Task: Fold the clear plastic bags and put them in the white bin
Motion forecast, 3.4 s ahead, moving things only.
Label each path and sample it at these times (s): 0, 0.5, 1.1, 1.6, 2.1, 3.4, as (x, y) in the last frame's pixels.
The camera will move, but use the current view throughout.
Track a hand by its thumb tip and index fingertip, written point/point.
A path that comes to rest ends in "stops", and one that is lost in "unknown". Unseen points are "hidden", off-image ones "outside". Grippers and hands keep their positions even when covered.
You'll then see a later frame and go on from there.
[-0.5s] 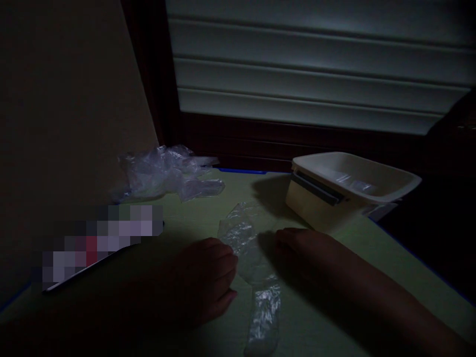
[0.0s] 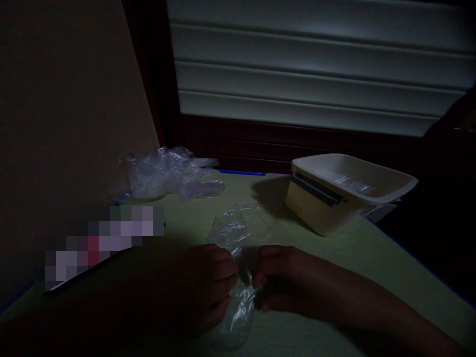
clear plastic glove-shaped bag: (245, 253) (244, 246) (244, 243) stops
right hand: (262, 304)/(254, 297) (262, 283)/(257, 292) (255, 286)/(251, 292) (257, 270)/(259, 283) (253, 265)/(255, 268) (267, 266)/(258, 265)

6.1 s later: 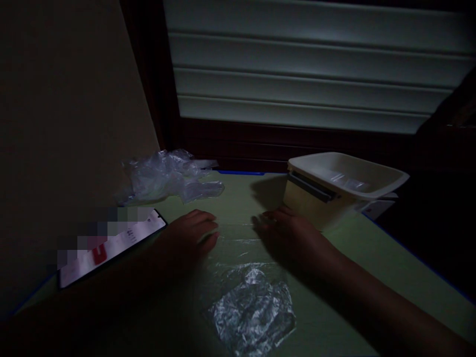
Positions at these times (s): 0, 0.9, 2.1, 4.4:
clear plastic glove-shaped bag: (248, 283) (250, 271) (251, 281) (253, 280)
left hand: (216, 235)/(219, 232) (221, 231)/(218, 219) (211, 235)/(214, 239) (202, 247)/(205, 253)
right hand: (263, 228)/(259, 225) (270, 213)/(271, 218) (270, 232)/(269, 236) (285, 244)/(268, 238)

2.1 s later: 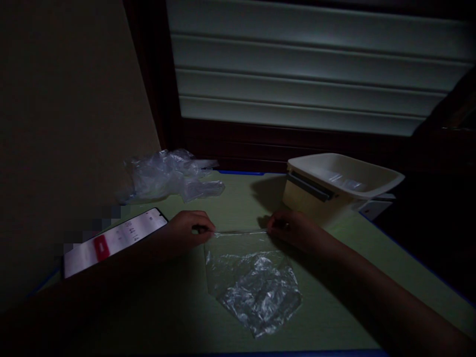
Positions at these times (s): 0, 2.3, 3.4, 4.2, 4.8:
clear plastic glove-shaped bag: (251, 278) (253, 277) (257, 263) (253, 270) (253, 272)
left hand: (212, 232)/(214, 237) (203, 245)/(206, 251) (220, 239)/(216, 237) (217, 243)/(214, 239) (212, 245)/(211, 247)
right hand: (269, 230)/(268, 234) (284, 242)/(268, 236) (279, 224)/(280, 227) (274, 238)/(282, 241) (275, 240)/(279, 243)

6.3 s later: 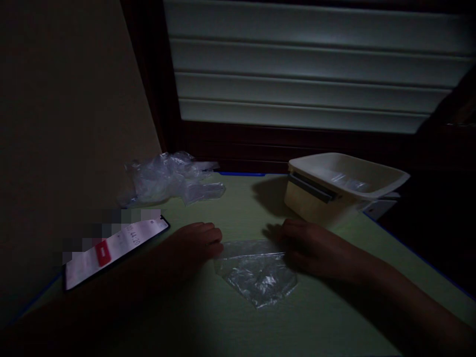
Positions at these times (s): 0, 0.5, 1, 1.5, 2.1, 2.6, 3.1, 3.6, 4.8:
clear plastic glove-shaped bag: (256, 271) (256, 271) (257, 270) (253, 249) (255, 255) (256, 258) (255, 252) (255, 249) (254, 262)
left hand: (210, 251)/(213, 258) (209, 253)/(214, 261) (206, 256)/(211, 264) (209, 254)/(220, 253) (204, 253)/(219, 253) (209, 246)/(221, 248) (227, 248)/(226, 234) (227, 242)/(221, 243) (221, 253)/(224, 253)
right hand: (294, 253)/(282, 251) (283, 257)/(279, 253) (287, 252)/(285, 257) (225, 280)/(222, 236) (279, 273)/(270, 235) (276, 230)/(276, 230) (280, 230)/(281, 235) (282, 225)/(283, 230) (279, 252)/(276, 250)

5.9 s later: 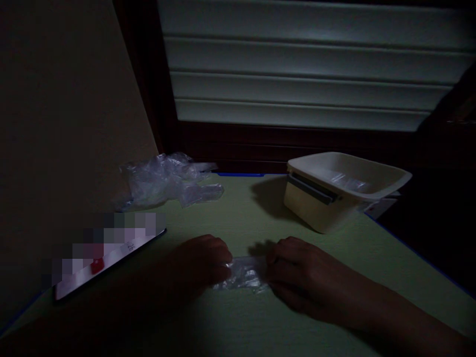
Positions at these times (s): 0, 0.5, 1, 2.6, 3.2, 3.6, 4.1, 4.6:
clear plastic glove-shaped bag: (247, 273) (248, 265) (251, 255) (249, 252) (248, 256) (247, 252) (247, 248) (248, 244)
left hand: (222, 272)/(226, 280) (225, 277)/(235, 281) (230, 311)/(243, 276) unknown
right hand: (273, 283)/(269, 290) (268, 272)/(266, 277) unknown

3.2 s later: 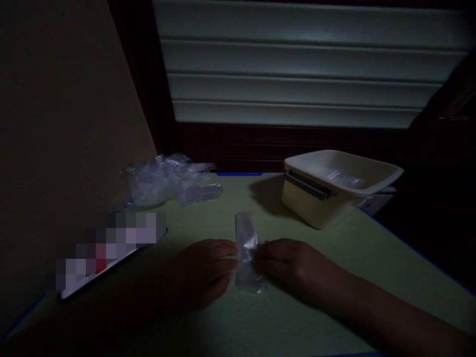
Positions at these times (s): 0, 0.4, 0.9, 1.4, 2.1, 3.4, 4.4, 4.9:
clear plastic glove-shaped bag: (248, 252) (246, 249) (246, 245) (247, 240) (247, 240) (248, 236) (248, 251) (243, 257)
left hand: (228, 273)/(239, 272) (234, 272)/(243, 265) (236, 261)/(239, 263) (240, 249)/(235, 262) (242, 255)/(243, 255) (238, 263)/(248, 250) (236, 249)/(244, 242) (234, 249)/(238, 243)
right hand: (264, 270)/(252, 270) (267, 261)/(260, 273) (257, 276)/(250, 262) (257, 253)/(253, 242) (259, 254)/(249, 248) (260, 254)/(251, 255) (256, 258)/(250, 246) (252, 262)/(248, 259)

